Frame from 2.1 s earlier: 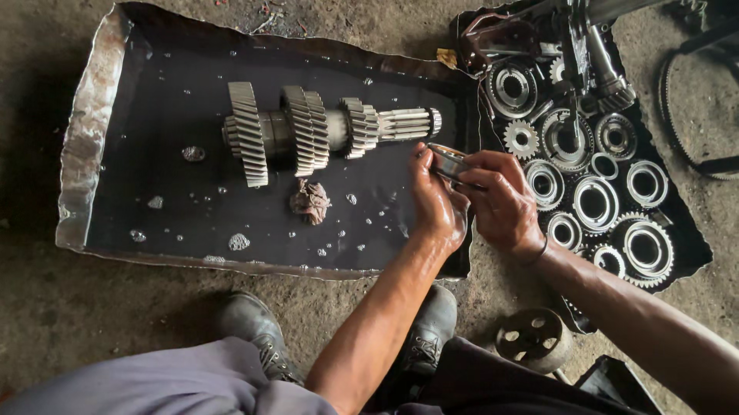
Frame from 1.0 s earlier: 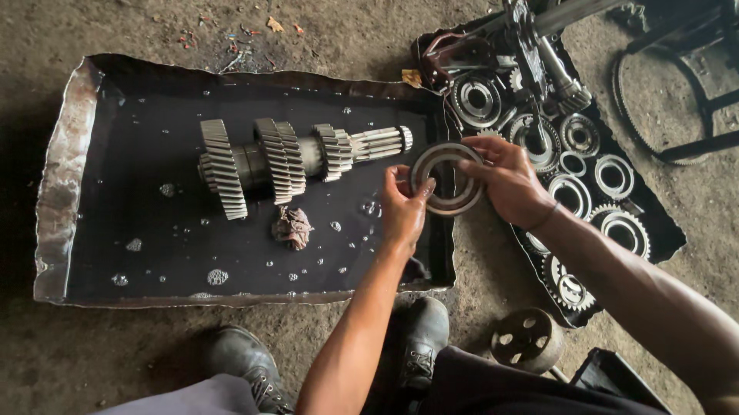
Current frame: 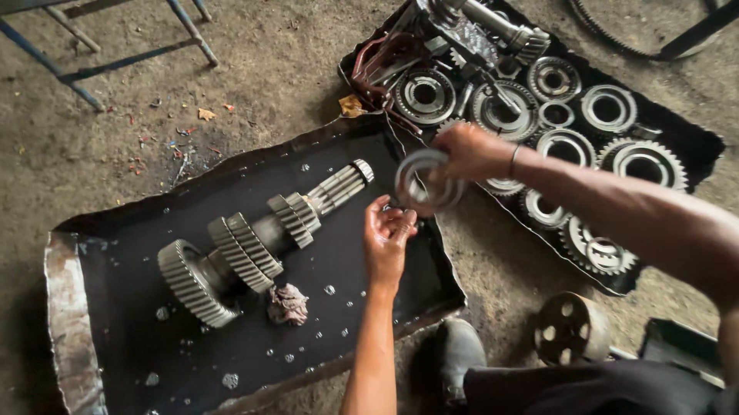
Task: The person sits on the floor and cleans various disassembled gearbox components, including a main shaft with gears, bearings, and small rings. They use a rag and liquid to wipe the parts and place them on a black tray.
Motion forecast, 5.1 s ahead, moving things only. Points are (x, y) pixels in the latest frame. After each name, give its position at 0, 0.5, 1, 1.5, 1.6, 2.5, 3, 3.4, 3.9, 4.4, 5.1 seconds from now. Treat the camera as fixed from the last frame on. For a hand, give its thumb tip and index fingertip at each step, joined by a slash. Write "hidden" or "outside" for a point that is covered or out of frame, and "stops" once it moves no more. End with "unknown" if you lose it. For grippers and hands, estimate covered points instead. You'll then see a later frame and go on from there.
large steel bearing: (428, 182) (423, 119) (419, 73) (419, 93) (419, 93) (419, 93) hidden hidden hidden hidden hidden
thin flat metal ring: hidden hidden hidden hidden hidden hidden hidden hidden hidden (390, 256) (368, 248)
left hand: (414, 216)/(394, 201) (370, 233)/(364, 227) (360, 236)/(356, 229) (351, 242)/(341, 236) (357, 245)/(343, 236) (353, 268)/(338, 241) (355, 305)/(349, 274) (357, 319)/(350, 291) (358, 320)/(350, 294) (360, 284)/(353, 278) (359, 249)/(358, 253)
right hand: (437, 175)/(437, 158) (435, 80)/(435, 62) (409, 98)/(414, 73) (433, 122)/(424, 96) (418, 170)/(408, 151) (373, 260)/(366, 234) (385, 294)/(368, 281) (396, 303)/(382, 287) (398, 274)/(396, 278) (394, 232)/(380, 241) (401, 228)/(399, 215)

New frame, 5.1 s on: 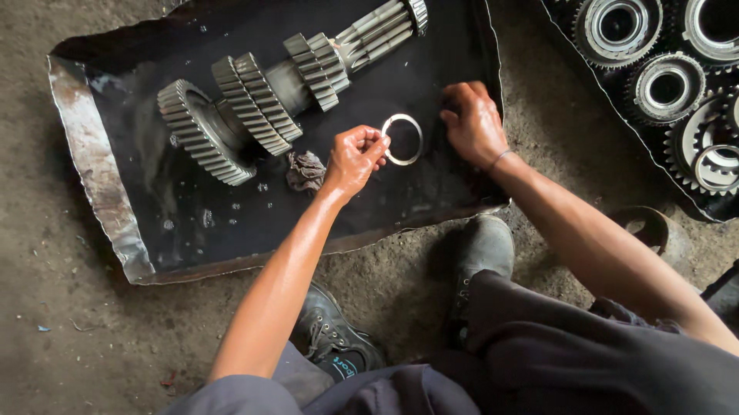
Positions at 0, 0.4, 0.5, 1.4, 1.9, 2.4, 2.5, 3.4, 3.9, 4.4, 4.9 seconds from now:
thin flat metal ring: (401, 139) (411, 157) (411, 153) (401, 136) (409, 152) (428, 115) (437, 114) (408, 123) (393, 118) (395, 120) hidden
left hand: (388, 139)/(387, 144) (394, 145)/(393, 144) (394, 144)/(394, 144) (382, 133)/(384, 132) (393, 137)/(396, 141) (401, 159)/(399, 152) (389, 150)/(386, 138) (393, 134)/(393, 132) (374, 126)/(374, 127) (375, 129)/(376, 131) (368, 125)/(371, 123)
right hand: (447, 115)/(448, 96) (409, 138)/(409, 129) (408, 133)/(409, 135) (411, 130)/(416, 132) (409, 130)/(407, 130) (446, 92)/(435, 98) (454, 93)/(447, 93) (433, 102)/(422, 107) (444, 117)/(452, 123) (431, 119)/(427, 119) (457, 104)/(457, 96)

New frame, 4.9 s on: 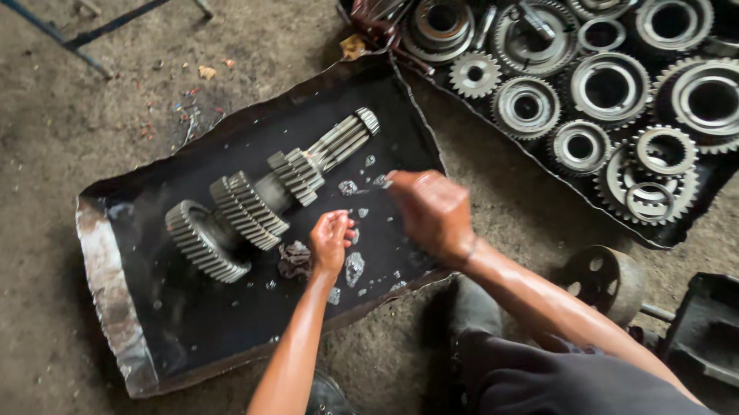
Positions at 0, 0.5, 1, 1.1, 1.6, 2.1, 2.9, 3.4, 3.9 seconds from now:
left hand: (344, 216)/(347, 214) (350, 221)/(352, 218) (349, 224)/(351, 222) (348, 225)/(350, 222) (341, 231)/(343, 229) (330, 234)/(332, 231) (354, 250)/(334, 220) (350, 275)/(349, 249) (347, 286)/(355, 262)
right hand: (396, 195)/(394, 189) (404, 228)/(399, 217) (401, 222)/(398, 213) (403, 205)/(398, 200) (438, 29)/(437, 36) outside (372, 245)/(366, 214) (379, 263)/(369, 257) (379, 278)/(371, 278)

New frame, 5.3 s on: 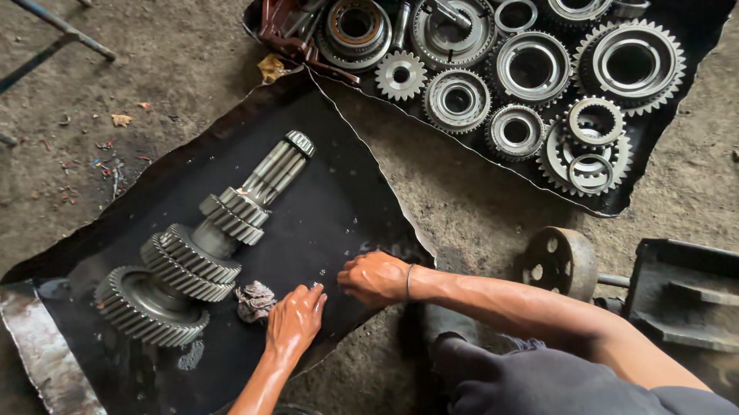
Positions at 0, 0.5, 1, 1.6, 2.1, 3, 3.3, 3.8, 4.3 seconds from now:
small steel spacer ring: (515, 15) (515, 15) (510, 21) (350, 24) (342, 18) (334, 20) (332, 17) (325, 19) (325, 19)
left hand: (324, 297)/(319, 289) (318, 299)/(316, 288) (315, 301)/(312, 290) (312, 300)/(307, 289) (310, 301)/(305, 289) (309, 298)/(303, 287) (309, 299)/(303, 288) (309, 297)/(304, 292) (297, 288)/(297, 290)
right hand: (350, 295)/(349, 286) (396, 167)/(379, 163) (509, 35)/(511, 34) (363, 30)/(353, 31) (357, 40)/(355, 42) (349, 45)/(346, 44) (350, 42)/(346, 41) (338, 55)/(331, 44) (317, 294)/(320, 276)

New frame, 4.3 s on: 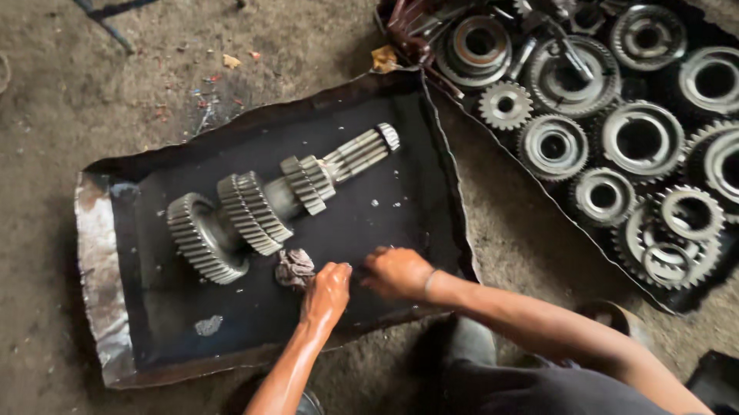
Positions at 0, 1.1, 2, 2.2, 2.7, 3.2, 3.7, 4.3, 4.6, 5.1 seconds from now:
bunch of small bolts: hidden hidden hidden (329, 289) (324, 290) (348, 294) (336, 322) (330, 311) (327, 305) (322, 295)
left hand: (347, 270)/(346, 272) (342, 278)/(336, 275) (332, 299)/(331, 278) (325, 290)/(328, 278) (326, 286)/(330, 284) (340, 327)/(342, 306) (324, 318)/(328, 311) (323, 328)/(320, 308) (327, 338)/(323, 327) (322, 291)/(329, 291)
right hand: (365, 282)/(372, 266) (370, 273)/(367, 267) (391, 272)/(389, 269) (395, 287)/(395, 284) (397, 299)/(398, 297) (373, 320)/(360, 304) (371, 312)/(356, 308) (394, 266)/(383, 240) (415, 287)/(397, 276) (406, 234)/(406, 227)

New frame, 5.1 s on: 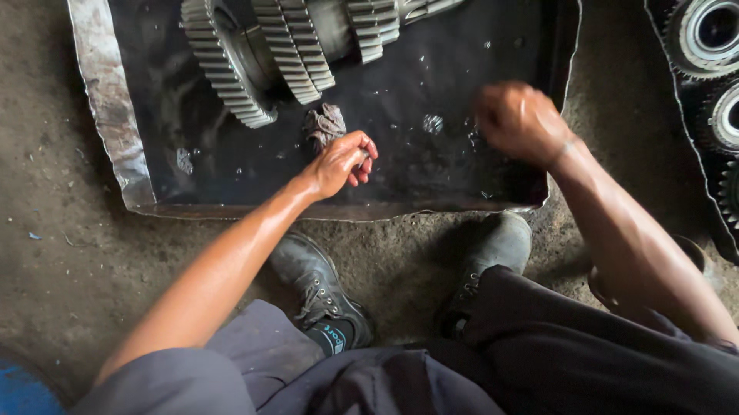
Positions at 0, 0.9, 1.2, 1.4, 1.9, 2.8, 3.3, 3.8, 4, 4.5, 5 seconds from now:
bunch of small bolts: (361, 158) hidden hidden hidden hidden (380, 183) (386, 190) (384, 198) (381, 196) (386, 189) hidden
left hand: (363, 154)/(370, 157) (370, 124)/(360, 101) (375, 118)/(355, 80) (383, 117)/(362, 79) (384, 112)/(372, 84) (384, 194)/(389, 168) (381, 201)/(389, 182) (377, 186)/(391, 189) (376, 187)/(389, 185) (372, 188)/(389, 178) (319, 126)/(324, 110)
right hand: (482, 115)/(484, 107) (379, 114)/(399, 64) (402, 118)/(409, 67) (397, 114)/(402, 71) (407, 125)/(399, 89) (429, 195)/(412, 178) (430, 202)/(421, 197) (448, 191)/(425, 197) (457, 183)/(429, 185) (461, 189)/(444, 180) (453, 159)/(440, 140)

